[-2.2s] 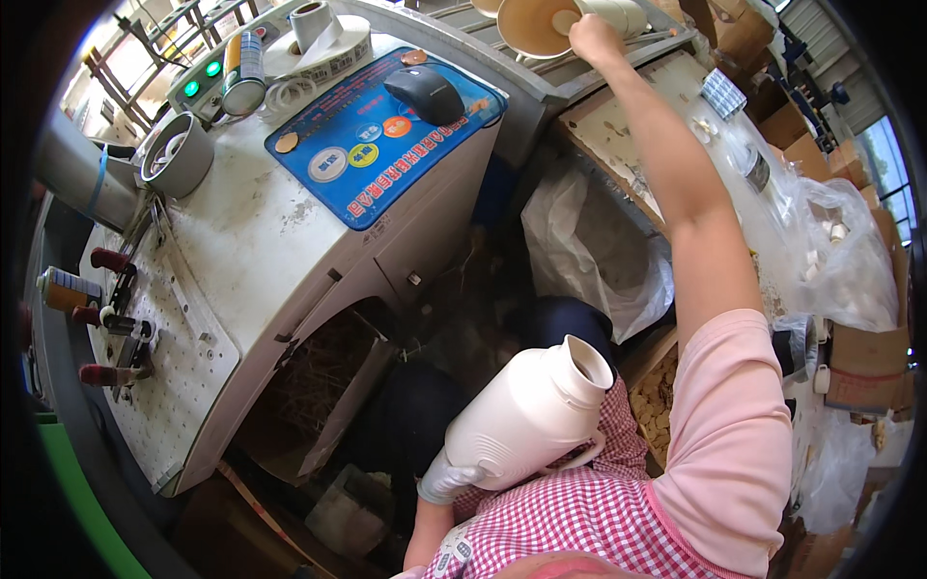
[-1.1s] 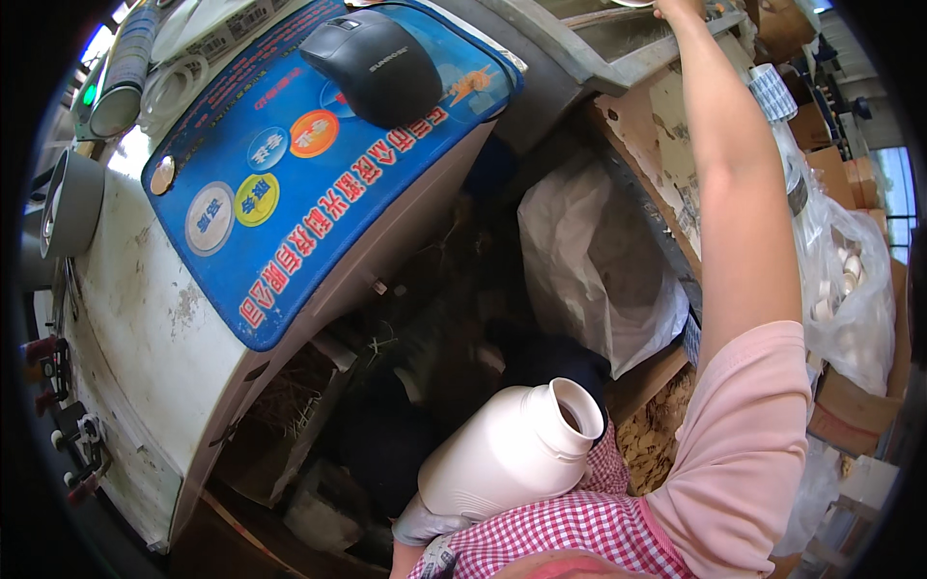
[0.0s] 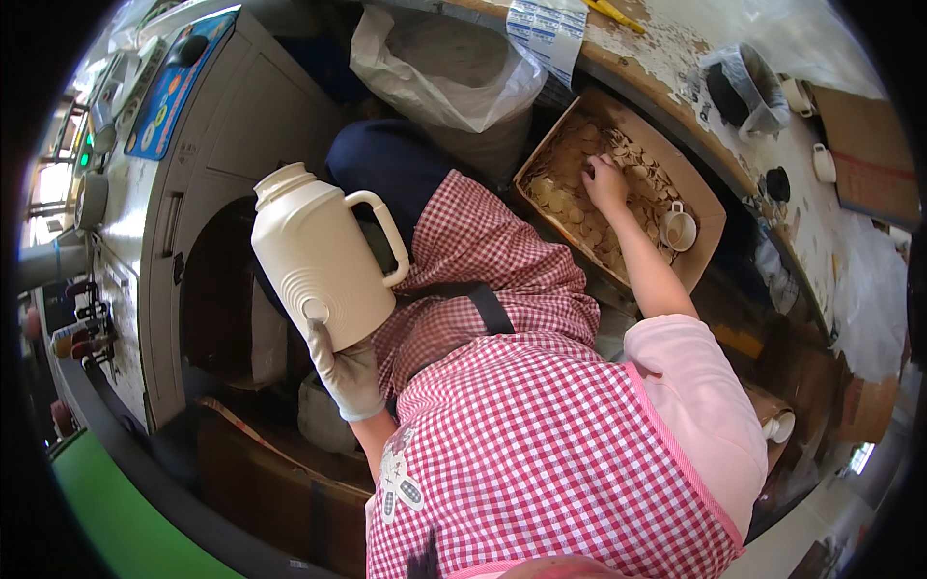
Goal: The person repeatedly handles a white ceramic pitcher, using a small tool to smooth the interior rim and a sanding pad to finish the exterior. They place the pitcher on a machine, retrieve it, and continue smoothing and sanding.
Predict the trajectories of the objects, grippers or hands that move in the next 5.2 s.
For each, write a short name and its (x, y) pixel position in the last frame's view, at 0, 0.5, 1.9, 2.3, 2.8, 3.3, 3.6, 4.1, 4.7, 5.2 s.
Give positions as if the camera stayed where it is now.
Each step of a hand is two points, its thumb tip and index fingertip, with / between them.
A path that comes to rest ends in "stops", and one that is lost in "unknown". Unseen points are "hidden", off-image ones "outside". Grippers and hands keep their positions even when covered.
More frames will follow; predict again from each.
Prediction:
white pitcher with handle: (322, 258) (314, 252) (298, 264) (310, 259) (310, 249) (290, 252) (271, 263) (266, 275) (294, 271) (300, 261)
small round tan disc: hidden (534, 146) (335, 285) (341, 276) (314, 277) (294, 278) (299, 261) (294, 265) (309, 270) (302, 324)
yellow-handled trimming knife: (614, 14) (614, 14) (614, 14) (614, 14) (614, 14) outside (533, 46) (353, 259) (336, 218) (321, 176)
left hand: (327, 332)/(316, 306) (309, 303)/(319, 274) (317, 296)/(311, 281) (334, 292)/(315, 272) (317, 275)/(299, 264) (284, 304)/(288, 277) (291, 295)/(300, 273) (288, 297)/(298, 275) (307, 290)/(319, 276) (271, 342)/(277, 318)
right hand: (584, 173)/(587, 166) (541, 155)/(531, 159) (339, 276)/(363, 224) (343, 276)/(361, 219) (367, 178)/(382, 153) outside (367, 197)/(339, 194) (354, 262)/(292, 265) (341, 251)/(312, 233) (283, 160)/(300, 124)

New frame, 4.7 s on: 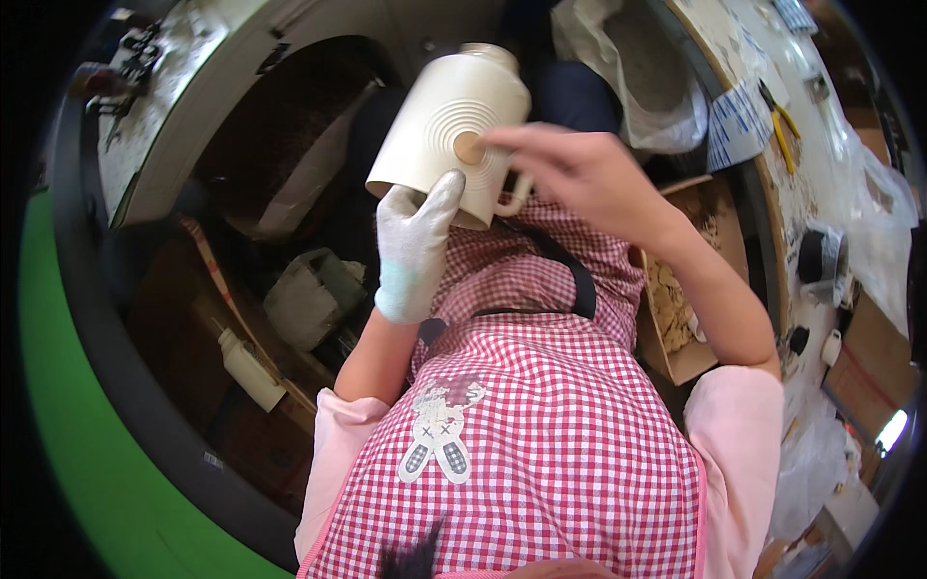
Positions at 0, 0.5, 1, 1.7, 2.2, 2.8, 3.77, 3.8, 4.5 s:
white pitcher with handle: (452, 136) (458, 132) (80, 157) hidden hidden hidden hidden hidden hidden
white pitcher with handle: (252, 371) (252, 371) (252, 371) (252, 371) (252, 371) (253, 367) (451, 204) (455, 204) (482, 215)
small round tan disc: (469, 148) (420, 193) (106, 172) hidden hidden hidden hidden hidden hidden
yellow-handled trimming knife: (553, 123) (587, 86) (473, 41) (561, 105) (544, 238) (532, 232) (565, 183) (566, 189) (631, 267)
left hand: (454, 164)/(457, 159) (366, 191)/(376, 170) (107, 247)/(100, 234) unknown
right hand: (528, 155)/(508, 117) (570, 42)/(555, 23) (468, 4)/(440, 12) (545, 77)/(531, 74) (544, 217)/(524, 206) (529, 223)/(508, 208) (609, 209)/(606, 171) (603, 213)/(601, 174) (618, 257)/(642, 292)

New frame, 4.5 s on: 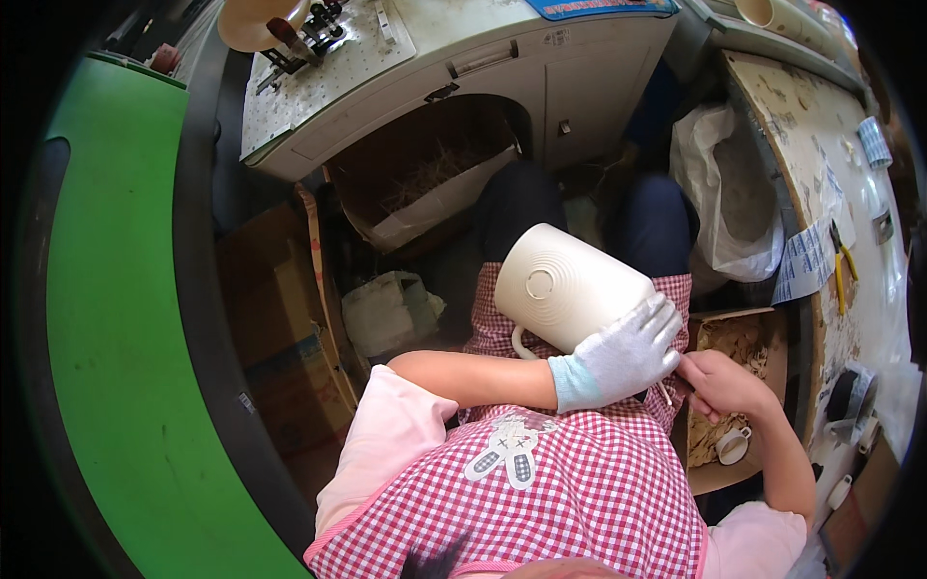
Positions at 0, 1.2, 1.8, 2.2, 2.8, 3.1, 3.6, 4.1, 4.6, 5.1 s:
white pitcher with handle: (577, 294) (510, 119) (519, 171) (512, 179) (523, 220) (538, 239) (533, 234) (526, 236) (530, 232) (614, 209)
yellow-handled trimming knife: (687, 371) (839, 257) (838, 265) stops
translucent white ring: hidden hidden hidden hidden (717, 221) (663, 261) (674, 231) hidden hidden hidden
left hand: (655, 366)/(662, 345) (373, 154)/(354, 174) (408, 183)/(385, 163) (438, 188)/(408, 206) (536, 253)/(481, 169) (560, 270)/(509, 181) (587, 284)/(512, 171) (594, 294)/(565, 187) (603, 286)/(605, 191) (532, 202)/(556, 185)
right hand: (678, 360)/(689, 396) (835, 257)/(841, 263) (732, 182)/(731, 175) (710, 220)/(717, 213) (727, 224)/(717, 207) (674, 261)/(680, 238) (671, 267)/(673, 240) (589, 293)/(570, 257) (587, 299)/(593, 279) (716, 171)/(705, 174)

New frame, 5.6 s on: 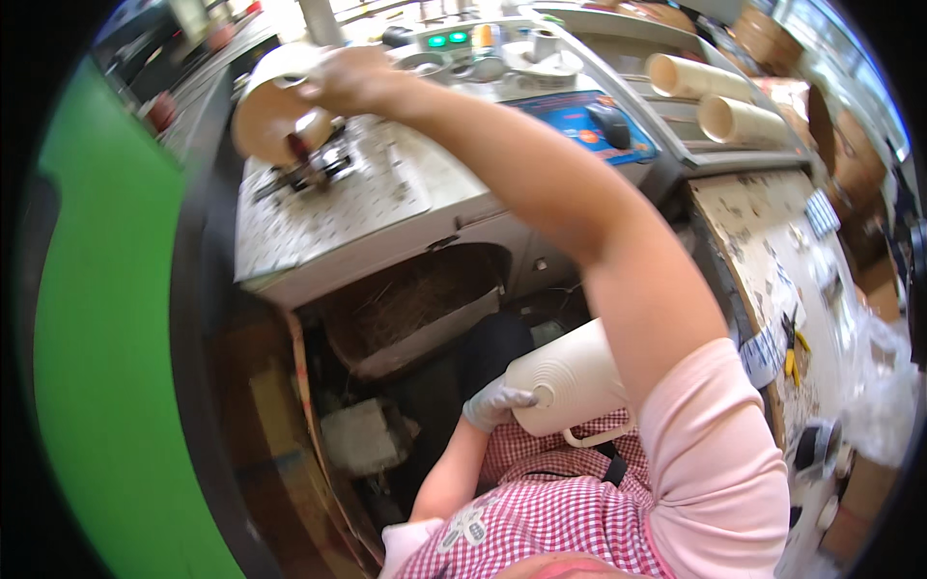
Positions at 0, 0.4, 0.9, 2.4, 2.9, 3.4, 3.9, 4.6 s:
white pitcher with handle: (572, 379) (580, 383) (597, 371) (598, 350) (561, 342) (566, 377) stops
left hand: (534, 399)/(555, 368) (528, 407)/(551, 376) (553, 399)/(562, 384) (566, 375)/(568, 367) (513, 382)/(521, 363) (525, 400)/(537, 383) (562, 416)/(559, 390) (573, 417)/(558, 394)
right hand: (304, 95)/(331, 86) outside/(573, 1) (666, 67)/(669, 75) (671, 80)/(672, 67) (730, 404)/(722, 406) (675, 438)/(681, 435) (614, 410)/(606, 401) (588, 410)/(597, 417)

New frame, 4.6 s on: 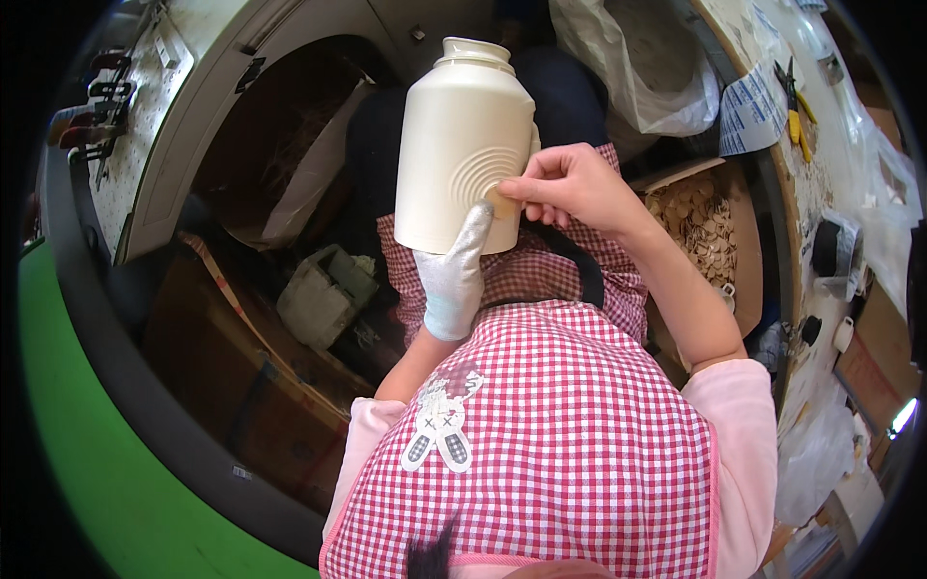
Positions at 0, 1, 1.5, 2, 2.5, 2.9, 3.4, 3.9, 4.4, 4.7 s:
white pitcher with handle: (463, 151) (453, 137) (431, 128) (421, 124) (430, 125) (421, 120) (459, 148) (474, 84) (138, 203) hidden
small round tan disc: (501, 200) (433, 176) (430, 147) (434, 135) (455, 128) (439, 127) (437, 193) (451, 143) (207, 200) hidden
yellow-handled trimming knife: (792, 110) (792, 110) (787, 92) (489, 152) (636, 195) (601, 198) (612, 100) (625, 85) (782, 99) (786, 103)
left hand: (483, 206)/(457, 179) (440, 173)/(421, 151) (407, 176)/(417, 149) (411, 162)/(421, 141) (440, 156)/(444, 143) (433, 158)/(433, 140) (431, 205)/(416, 170) (339, 158)/(355, 128) (145, 293)/(134, 259) unknown
right hand: (503, 191)/(523, 197) (730, 53)/(737, 48) (787, 82)/(793, 76) (493, 160)/(441, 123) (527, 173)/(466, 128) (486, 168)/(458, 133) (593, 41)/(563, 18) outside (789, 82)/(789, 77) (788, 68)/(793, 60)

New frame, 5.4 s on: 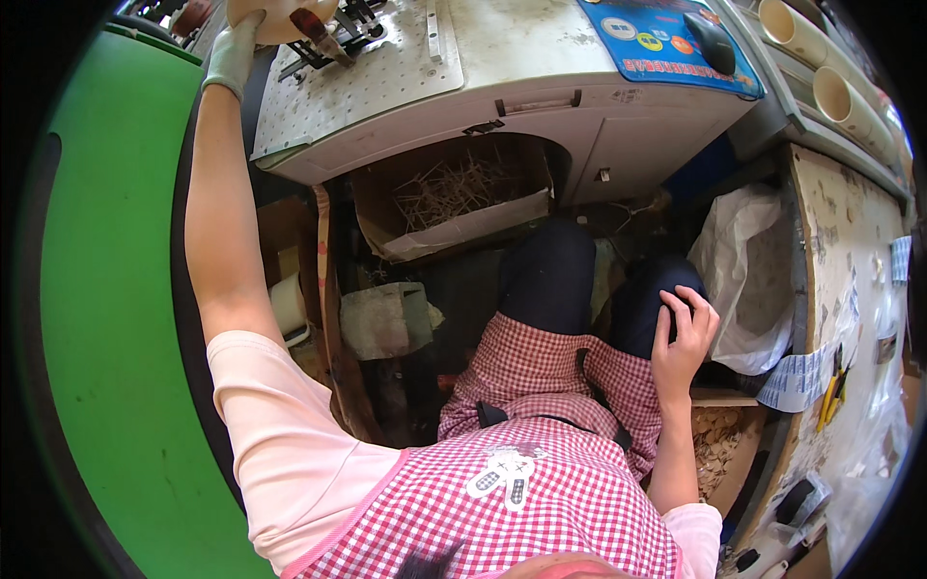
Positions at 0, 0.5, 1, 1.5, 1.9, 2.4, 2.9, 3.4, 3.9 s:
white pitcher with handle: (282, 14) hidden hidden hidden outside stops
white pitcher with handle: (288, 307) (293, 301) (296, 296) (282, 311) (509, 339) (606, 398) (513, 318) (512, 339) (489, 329)
yellow-handled trimming knife: (830, 394) (830, 394) (830, 394) (830, 394) (830, 394) (830, 394) (838, 382) (623, 338) (578, 333)
left hand: (261, 8)/(261, 11) (242, 77)/(257, 65) (300, 331)/(303, 326) (265, 309)/(268, 310) (456, 375)/(448, 379) (611, 375)/(614, 318) (489, 352)/(482, 322) (525, 372)/(524, 352) (548, 385)/(549, 372)
right hand: (668, 310)/(669, 297) (671, 310)/(673, 295) (694, 337)/(694, 322) (647, 346)/(644, 332) (598, 337)/(595, 286) (633, 399)/(642, 329) (835, 379)/(844, 372) (661, 376)/(660, 344) (569, 347)/(587, 343)

